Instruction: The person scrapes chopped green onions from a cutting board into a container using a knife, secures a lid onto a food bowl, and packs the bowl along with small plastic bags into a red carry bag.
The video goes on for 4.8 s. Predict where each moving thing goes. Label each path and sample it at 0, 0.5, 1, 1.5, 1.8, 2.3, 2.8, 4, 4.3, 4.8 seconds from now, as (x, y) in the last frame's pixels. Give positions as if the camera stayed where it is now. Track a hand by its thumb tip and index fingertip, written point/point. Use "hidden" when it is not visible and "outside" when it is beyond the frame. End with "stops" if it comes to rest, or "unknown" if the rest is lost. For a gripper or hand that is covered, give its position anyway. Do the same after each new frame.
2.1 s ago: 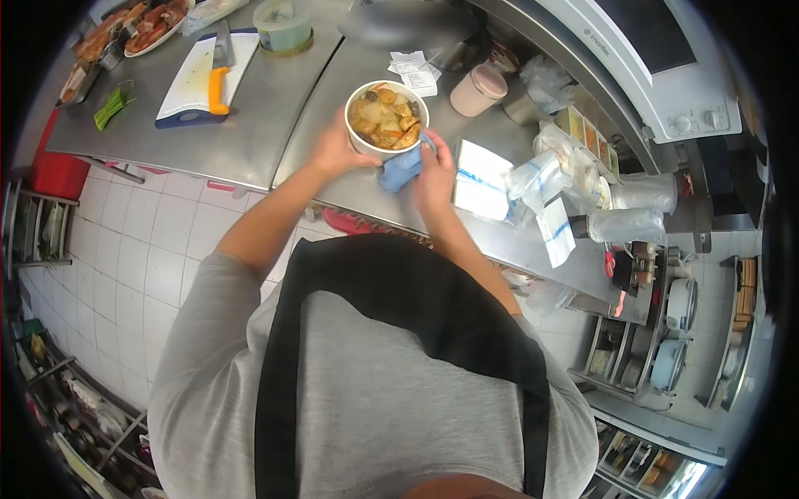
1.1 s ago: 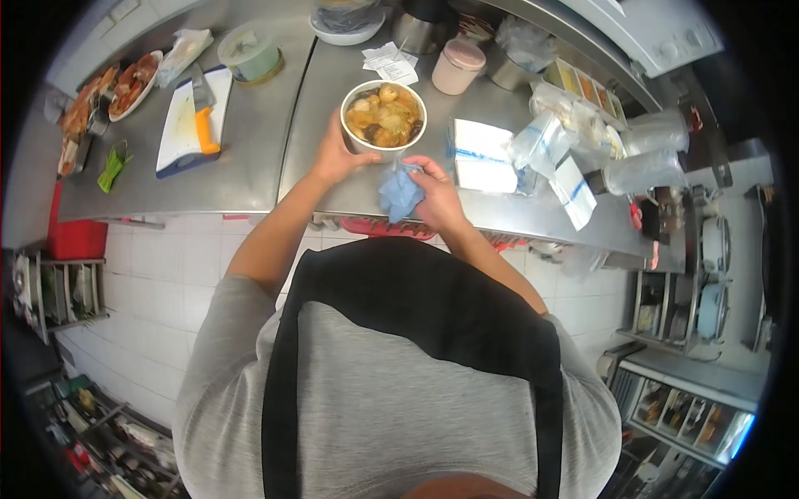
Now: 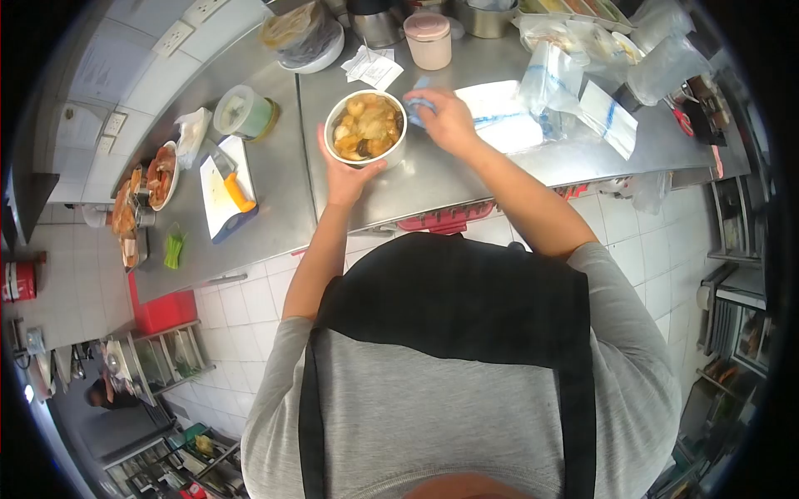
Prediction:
white paper bowl of food: (366, 128) (369, 124) (381, 117) stops
blue cloth: (418, 106) (417, 165) (403, 184) (377, 191) (347, 189) (350, 198) stops
left hand: (387, 163)/(323, 126) (390, 160)/(322, 129) (367, 166)/(322, 133) (366, 204)/(366, 175) (344, 211)/(332, 183) (295, 234)/(266, 217) unknown
right hand: (419, 109)/(411, 96) (413, 151)/(408, 132) (386, 175)/(385, 161) (375, 168)/(365, 169) (367, 186)/(365, 160) unknown

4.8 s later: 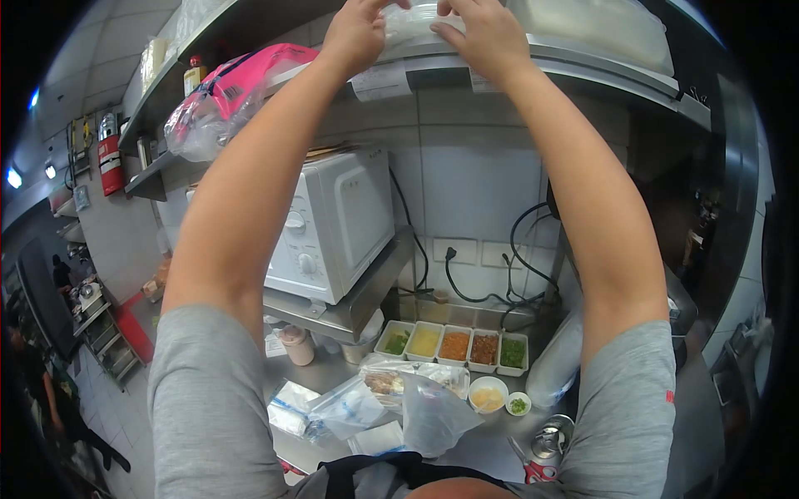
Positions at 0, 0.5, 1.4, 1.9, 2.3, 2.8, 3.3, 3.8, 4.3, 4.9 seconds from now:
clear round plastic lid: hidden hidden (359, 27) (236, 199) (184, 291) (177, 325) (188, 366) (215, 359) (217, 382) (225, 455)
clear round plastic lid: hidden hidden (361, 24) (238, 196) (184, 289) (178, 324) (188, 365) (216, 357) (217, 380) (225, 453)
left hand: (379, 21)/(400, 8) (385, 26)/(412, 5) (328, 4)/outside (215, 232)/(236, 180) (171, 299)/(182, 248) (171, 328)/(169, 282) (182, 328)/(183, 329) (197, 321)/(198, 321) (204, 331)/(204, 333) (219, 419)/(221, 419)
right hand: (443, 26)/(446, 11) (443, 24)/(444, 16) (406, 15)/outside (256, 135)/(247, 106) (177, 239)/(168, 223) (179, 285)/(168, 284) (181, 342)/(171, 335) (202, 330)/(192, 325) (197, 341)/(184, 339) (208, 427)/(202, 424)

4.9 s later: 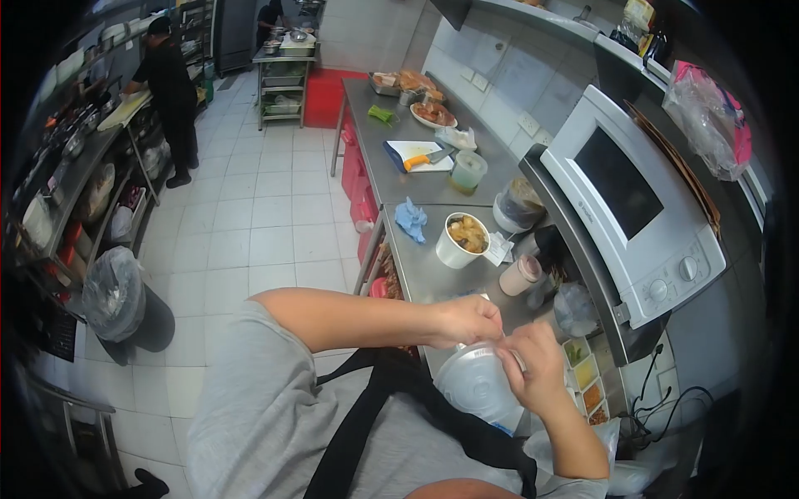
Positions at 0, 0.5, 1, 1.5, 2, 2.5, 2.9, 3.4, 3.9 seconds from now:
clear round plastic lid: (481, 384) (508, 403) (477, 376) (480, 372) (441, 312) (446, 324) (439, 296) (469, 221) (470, 221)
clear round plastic lid: (483, 383) (511, 404) (480, 377) (483, 374) (537, 384) hidden hidden hidden hidden
left hand: (498, 336)/(496, 337) (507, 387)/(500, 377) (467, 346)/(462, 347) (453, 365)/(452, 362) (421, 300)/(417, 304) (422, 312)/(428, 307) (420, 301)/(417, 267) (449, 218)/(460, 213) (458, 237)/(480, 209)
right hand: (503, 352)/(508, 349) (509, 399)/(516, 391) (484, 358)/(485, 350) (458, 368)/(457, 368) (535, 409)/(532, 414) unknown

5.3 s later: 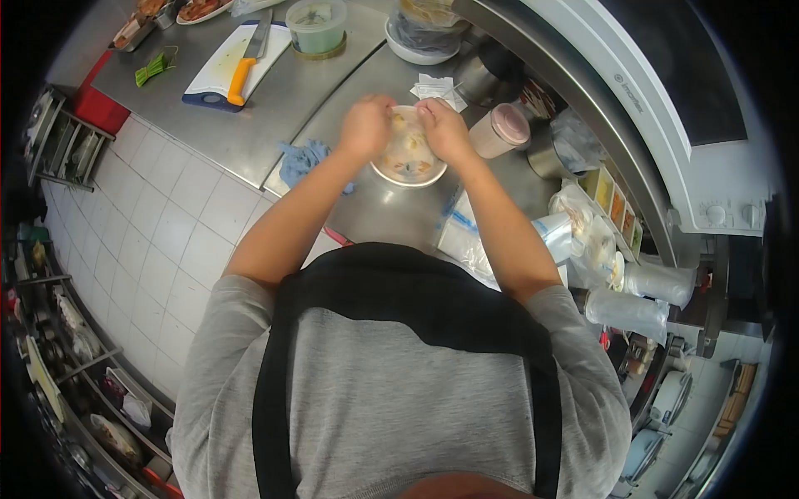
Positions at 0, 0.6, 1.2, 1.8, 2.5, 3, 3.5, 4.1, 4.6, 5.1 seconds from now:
white paper bowl of food: (408, 147) (405, 150) (396, 149) (393, 157) (396, 163) (396, 164) (405, 162) (499, 306) (574, 354) (595, 352)
clear round plastic lid: (408, 146) (405, 148) (396, 147) (393, 155) (395, 159) (394, 160) (401, 157) (486, 292) (574, 344) (601, 357)
left hand: (387, 108)/(391, 103) (387, 112)/(393, 107) (377, 111)/(384, 104) (368, 122)/(382, 114) (374, 198)/(390, 149) (379, 208)/(382, 145) (400, 199)/(401, 124) (473, 282)/(479, 275) (583, 342)/(580, 338) (617, 392)/(632, 384)
right hand: (421, 110)/(418, 107) (422, 117)/(417, 110) (414, 116)/(404, 109) (389, 177)/(393, 138) (395, 209)/(386, 181) (405, 208)/(403, 172) (416, 152)/(450, 118) (528, 329)/(522, 292) (559, 456)/(559, 441) (590, 440)/(590, 438)

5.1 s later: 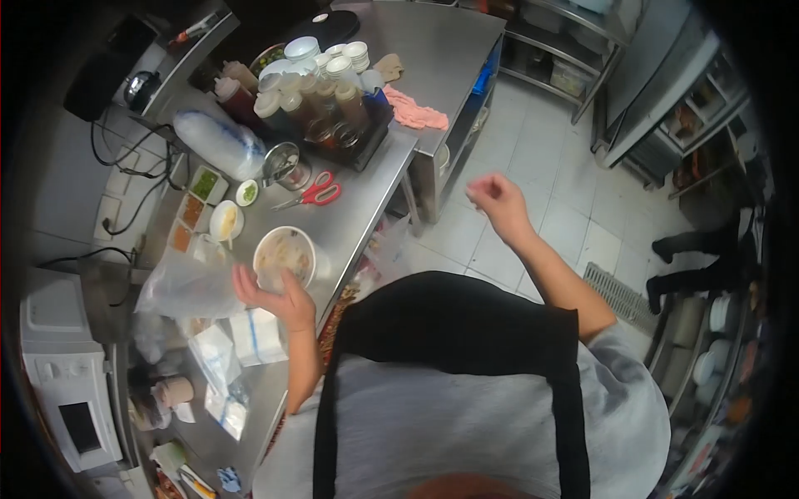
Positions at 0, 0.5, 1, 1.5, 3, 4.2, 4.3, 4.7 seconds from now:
blue tape dispenser with yellow roll: (378, 102) (354, 93) (357, 80) (353, 86) (356, 94) stops
strip of clear tape: hidden hidden hidden (476, 90) (286, 264) hidden hidden hidden
small clear plastic bag: (187, 284) (187, 284) (187, 284) (187, 284) (187, 284) (185, 291) (186, 292) (136, 287)
left hand: (280, 267)/(243, 263) (399, 143)/(405, 142) (375, 91)/(385, 91) (381, 88)/(389, 98) (283, 297)/(268, 311) (275, 366)/(262, 372) (261, 330)/(234, 356) (243, 286)/(211, 319)
right hand: (468, 194)/(471, 188) (365, 86)/(375, 83) (426, 76)/(417, 53) (482, 89)/(470, 72) (299, 234)/(292, 222) (162, 268)/(159, 259) (160, 268)/(159, 256) (92, 242)/(94, 232)

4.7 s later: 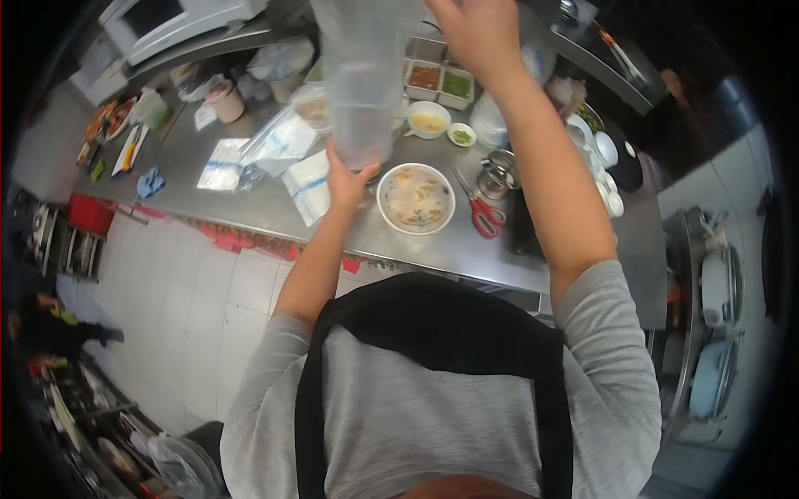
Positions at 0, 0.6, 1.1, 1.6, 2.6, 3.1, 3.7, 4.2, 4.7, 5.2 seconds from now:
small clear plastic bag: (365, 56) (499, 124) (539, 208) (500, 300) (458, 305) (473, 347) (429, 393) (412, 371) (402, 359) (433, 351)
left hand: (377, 167)/(329, 137) (464, 156)/(477, 134) (584, 255)/(592, 245) (545, 283)/(542, 277) (537, 290)/(526, 250) (535, 347)/(515, 322) (515, 416)/(482, 395) (434, 412)/(435, 419) (404, 396)/(399, 390) (463, 372)/(467, 367)
right hand: outside (603, 132)/(602, 127) (617, 164)/(609, 161) (580, 112)/(572, 109) (648, 167)/(649, 155) (516, 327)/(498, 318) (480, 438)/(474, 440) (491, 422)/(490, 427) (462, 388)/(471, 391) (478, 357)/(465, 349)

